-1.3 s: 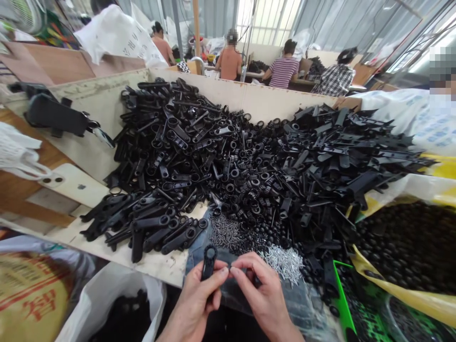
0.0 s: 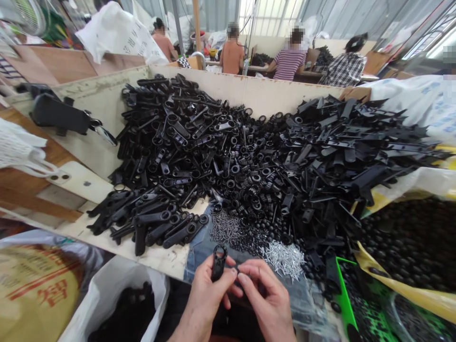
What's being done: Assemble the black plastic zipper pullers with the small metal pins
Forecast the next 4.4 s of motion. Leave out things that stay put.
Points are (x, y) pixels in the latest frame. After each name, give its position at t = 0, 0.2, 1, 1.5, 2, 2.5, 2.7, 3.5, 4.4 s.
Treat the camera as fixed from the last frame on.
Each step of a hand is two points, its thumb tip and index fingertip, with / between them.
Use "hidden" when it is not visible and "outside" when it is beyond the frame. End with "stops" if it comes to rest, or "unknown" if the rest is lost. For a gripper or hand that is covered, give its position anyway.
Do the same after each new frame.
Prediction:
black plastic puller with ring end: (218, 264) (221, 264) (228, 274) (230, 273) (227, 269) (223, 265) stops
thin metal pin tool: hidden hidden hidden hidden hidden (244, 270) (231, 271) stops
left hand: (240, 265)/(234, 264) (241, 265)/(235, 267) (247, 292)/(245, 278) (238, 300)/(244, 273) unknown
right hand: (242, 275)/(237, 274) (242, 276)/(238, 273) (245, 273)/(240, 272) (240, 272)/(234, 271) (241, 275)/(230, 273) (246, 278)/(234, 270) (242, 280)/(237, 292) (235, 276)/(231, 288) (234, 275)/(225, 281)

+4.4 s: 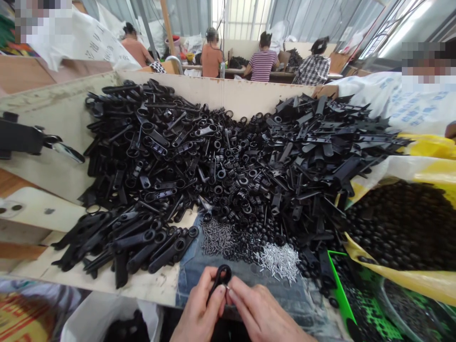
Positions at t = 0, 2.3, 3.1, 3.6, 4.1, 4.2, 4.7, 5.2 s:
black plastic puller with ring end: (219, 281) (189, 277) (212, 262) (213, 263) (212, 272) (210, 282) (219, 291) (219, 289)
thin metal pin tool: (227, 287) (276, 189) (250, 283) hidden hidden hidden (245, 270) (236, 284)
flat black plastic cover piece: hidden (283, 198) (220, 273) (221, 275) hidden hidden hidden hidden
left hand: (223, 282)/(227, 281) (195, 266)/(199, 266) (209, 262)/(210, 250) (208, 259)/(210, 247) (219, 271)/(223, 270) (220, 278)/(223, 279) (223, 301)/(226, 286) (219, 295)/(220, 280)
right hand: (230, 292)/(222, 300) (274, 194)/(276, 192) (230, 284)/(224, 282) unknown

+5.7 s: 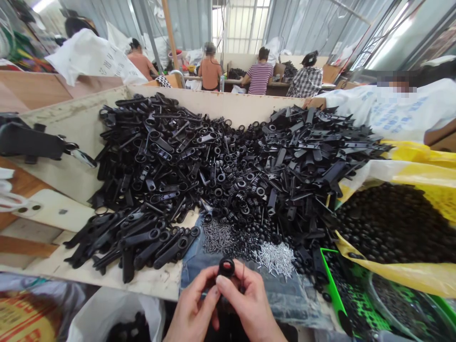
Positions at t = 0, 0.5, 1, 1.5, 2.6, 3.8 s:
black plastic puller with ring end: (224, 277) (225, 283) (224, 303) (139, 242) (158, 248) (158, 248)
black plastic puller with ring end: hidden hidden hidden hidden (200, 267) (215, 299)
thin metal pin tool: (237, 281) (240, 286) (244, 292) hidden hidden hidden
left hand: (222, 281)/(222, 269) (221, 291)/(219, 261) (230, 315)/(234, 281) (157, 257)/(161, 235) (203, 247)/(207, 243) (220, 276)/(234, 275)
right hand: (217, 276)/(215, 283) (216, 286)/(213, 284) (215, 304)/(216, 311) (201, 237)/(199, 229) (219, 259)/(220, 271) (230, 284)/(221, 270)

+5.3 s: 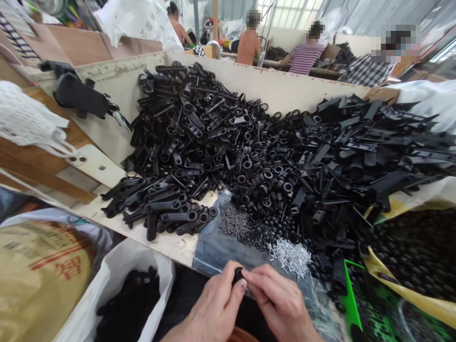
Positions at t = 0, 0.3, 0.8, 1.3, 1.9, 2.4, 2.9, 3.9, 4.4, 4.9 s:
black plastic puller with ring end: (237, 278) (240, 283) (236, 294) (230, 271) (226, 278) (226, 295) (224, 294) (217, 245) (215, 246) (226, 251)
left hand: (242, 279)/(246, 280) (245, 283)/(249, 289) (240, 296)/(249, 297) (241, 283)/(236, 264) (240, 281)/(229, 265) (244, 295)/(240, 290) (243, 292)/(238, 289) (216, 246)/(215, 250) (231, 247)/(225, 258) (246, 249)/(239, 261)
right hand: (252, 283)/(241, 277) (254, 290)/(243, 283) (242, 289)/(232, 270) (240, 256)/(229, 251) (233, 267)/(224, 254) (238, 280)/(226, 262) (237, 275)/(227, 262) (263, 251)/(254, 254) (254, 244)/(250, 251) (246, 250)/(244, 257)

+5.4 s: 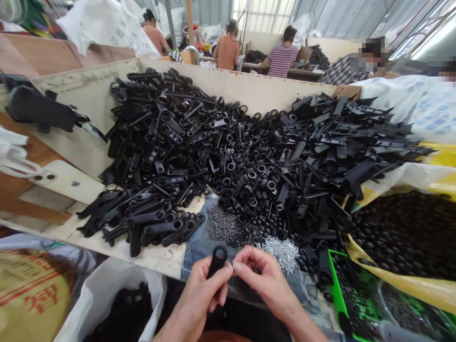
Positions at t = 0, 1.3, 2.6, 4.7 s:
black plastic puller with ring end: (216, 264) (227, 272) (217, 264) hidden
thin metal pin tool: (252, 251) hidden (226, 267) (290, 202)
left hand: (235, 260)/(231, 276) (232, 292)/(242, 281) (221, 264)/(225, 254) unknown
right hand: (232, 262)/(234, 270) (232, 274)/(232, 281) (238, 277)/(226, 280) (279, 207)/(275, 214)

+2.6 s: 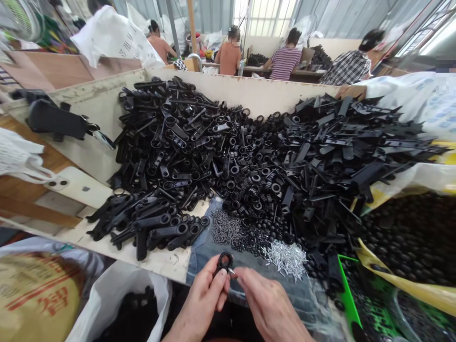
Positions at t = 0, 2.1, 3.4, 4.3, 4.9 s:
black plastic puller with ring end: (223, 268) hidden (227, 259) (233, 267) outside
thin metal pin tool: (232, 272) (296, 205) hidden hidden (277, 322)
flat black plastic cover piece: hidden (301, 222) (231, 266) (235, 268) hidden
right hand: (244, 282)/(232, 285) (284, 210)/(281, 218) (240, 287)/(234, 273) (246, 299)/(237, 282) outside/(243, 324)

